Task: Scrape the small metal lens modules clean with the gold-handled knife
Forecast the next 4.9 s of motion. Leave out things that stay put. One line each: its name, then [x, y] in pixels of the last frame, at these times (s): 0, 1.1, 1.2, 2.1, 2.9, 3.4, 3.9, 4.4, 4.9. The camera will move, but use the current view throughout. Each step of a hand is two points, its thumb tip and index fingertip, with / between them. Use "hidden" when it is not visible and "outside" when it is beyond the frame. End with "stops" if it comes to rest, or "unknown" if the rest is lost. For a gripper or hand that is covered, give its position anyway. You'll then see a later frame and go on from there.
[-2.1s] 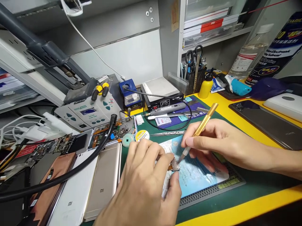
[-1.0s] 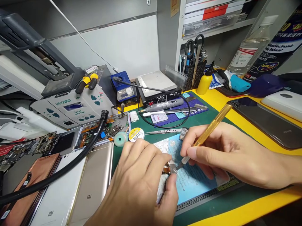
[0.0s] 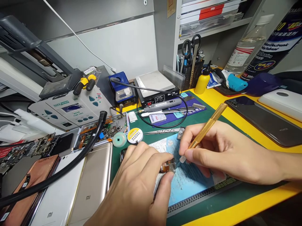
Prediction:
gold-handled knife: [202, 134] [199, 134] [199, 134] [185, 135] [178, 134] [177, 134] [175, 134] [173, 134] [168, 136]
left hand: [164, 170]/[174, 161] [163, 170]/[176, 165] [163, 171]/[175, 165] [165, 172]/[175, 163] [164, 170]/[170, 172] [164, 172]/[171, 172] [165, 172]/[172, 172] [167, 171]/[168, 178] [168, 169]/[171, 174]
right hand: [179, 161]/[187, 158] [181, 167]/[188, 158] [182, 168]/[187, 158] [176, 159]/[176, 152] [171, 164]/[173, 153] [169, 165]/[171, 152] [170, 167]/[171, 154] [169, 169]/[170, 158] [171, 165]/[171, 162]

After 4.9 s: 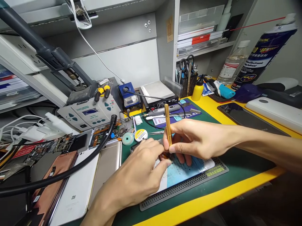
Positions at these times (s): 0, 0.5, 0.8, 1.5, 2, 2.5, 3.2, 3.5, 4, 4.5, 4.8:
gold-handled knife: [169, 132] [175, 132] [172, 132] [167, 133] [177, 132] [170, 132] [170, 132] [177, 132] [172, 132] [164, 134] [162, 138]
left hand: [169, 158]/[171, 162] [169, 159]/[171, 161] [169, 160]/[172, 160] [169, 161]/[174, 160] [169, 160]/[175, 159] [169, 161]/[171, 163] [169, 160]/[171, 162] [169, 160]/[176, 156] [170, 160]/[173, 163] [168, 161]/[174, 164] [167, 160]/[170, 167]
right hand: [171, 153]/[171, 151] [172, 154]/[173, 149] [170, 152]/[172, 147] [175, 154]/[175, 156] [173, 156]/[173, 151] [171, 153]/[173, 153] [172, 154]/[173, 153] [172, 155]/[173, 151] [168, 157]/[172, 151] [175, 154]/[171, 158] [177, 153]/[169, 160]

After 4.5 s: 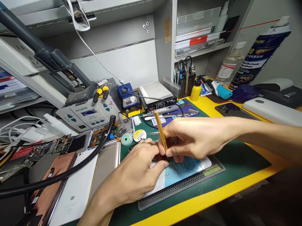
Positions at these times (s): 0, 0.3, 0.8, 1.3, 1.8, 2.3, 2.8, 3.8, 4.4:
gold-handled knife: [162, 134] [160, 138] [172, 133] [175, 134] [167, 133] [165, 136] [163, 144] [177, 135] [169, 134]
left hand: [166, 161]/[171, 164] [165, 160]/[168, 167] [167, 159]/[172, 161] [167, 160]/[172, 157] [167, 160]/[170, 163] [166, 162]/[170, 165] [163, 160]/[168, 170] [166, 161]/[172, 158] [166, 161]/[170, 163]
right hand: [173, 154]/[168, 158] [174, 153]/[167, 160] [170, 156]/[172, 153] [169, 155]/[172, 154] [167, 154]/[169, 155] [175, 157]/[172, 161] [179, 156]/[171, 168] [170, 155]/[172, 153] [169, 152]/[169, 154]

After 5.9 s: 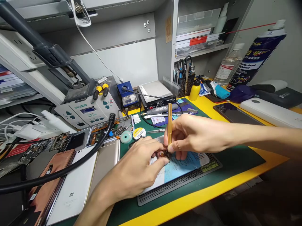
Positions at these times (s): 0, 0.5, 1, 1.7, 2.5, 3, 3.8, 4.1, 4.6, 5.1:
gold-handled knife: [170, 131] [177, 132] [177, 132] [177, 133] [168, 132] [169, 132] [177, 132] [177, 131] [174, 132] [179, 132]
left hand: [166, 158]/[168, 160] [166, 158]/[172, 155] [166, 157]/[171, 155] [166, 158]/[170, 157] [167, 159]/[169, 162] [166, 158]/[169, 161] [165, 157]/[171, 156] [165, 158]/[171, 156] [166, 158]/[173, 154] [165, 159]/[170, 157]
right hand: [170, 151]/[169, 149] [169, 152]/[172, 148] [170, 153]/[172, 149] [171, 153]/[172, 148] [167, 151]/[168, 150] [169, 153]/[168, 152] [169, 153]/[173, 148] [169, 153]/[173, 147] [168, 153]/[170, 148] [171, 153]/[175, 151]

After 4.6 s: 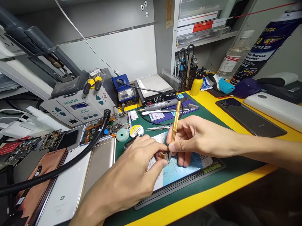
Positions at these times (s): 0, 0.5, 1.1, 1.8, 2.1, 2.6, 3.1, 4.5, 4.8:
gold-handled knife: [174, 131] [180, 130] [183, 129] [186, 130] [184, 130] [190, 132] [193, 134] [193, 129] [194, 129]
left hand: [165, 159]/[173, 154] [164, 160]/[169, 158] [162, 157]/[172, 152] [162, 158]/[170, 152] [161, 159]/[167, 154] [159, 160]/[161, 159] [159, 161]/[160, 162] [157, 158]/[164, 153] [159, 157]/[166, 151]
right hand: [167, 155]/[169, 148] [170, 156]/[175, 152] [173, 152]/[175, 147] [175, 153]/[177, 147] [174, 152]/[176, 147] [174, 155]/[178, 148] [173, 158]/[179, 152] [177, 153]/[178, 147] [178, 150]/[180, 146]

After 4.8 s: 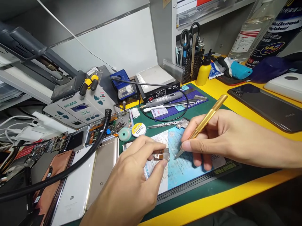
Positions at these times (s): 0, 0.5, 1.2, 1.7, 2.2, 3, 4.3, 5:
gold-handled knife: [201, 126] [199, 130] stops
left hand: [162, 159]/[169, 151] [162, 158]/[171, 148] [162, 159]/[172, 147] [161, 160]/[169, 150] [156, 161]/[165, 154] [153, 158]/[161, 150] [157, 166]/[167, 159] [157, 165]/[166, 159]
right hand: [183, 151]/[185, 146] [184, 159]/[183, 154] [182, 158]/[184, 154] [186, 154]/[191, 153] [190, 159]/[194, 157] [186, 160]/[189, 156] [186, 158]/[190, 155] [184, 155]/[189, 154]

